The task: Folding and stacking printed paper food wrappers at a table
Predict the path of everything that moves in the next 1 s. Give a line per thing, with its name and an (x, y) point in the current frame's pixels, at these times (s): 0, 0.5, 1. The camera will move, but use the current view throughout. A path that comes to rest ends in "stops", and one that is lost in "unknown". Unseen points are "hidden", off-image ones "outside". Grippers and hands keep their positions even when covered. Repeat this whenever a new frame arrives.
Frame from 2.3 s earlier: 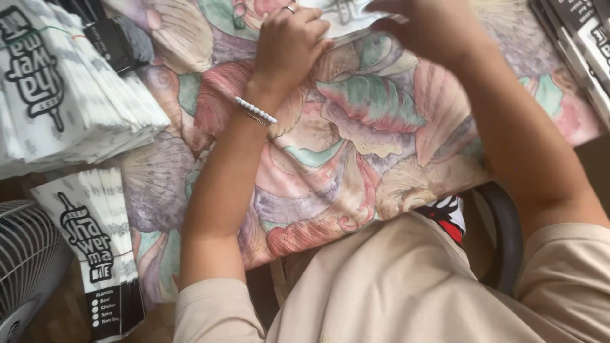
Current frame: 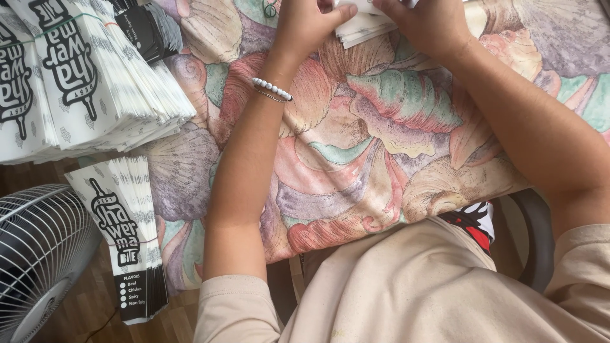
white printed paper shawarma wrapper: (367, 6) outside outside

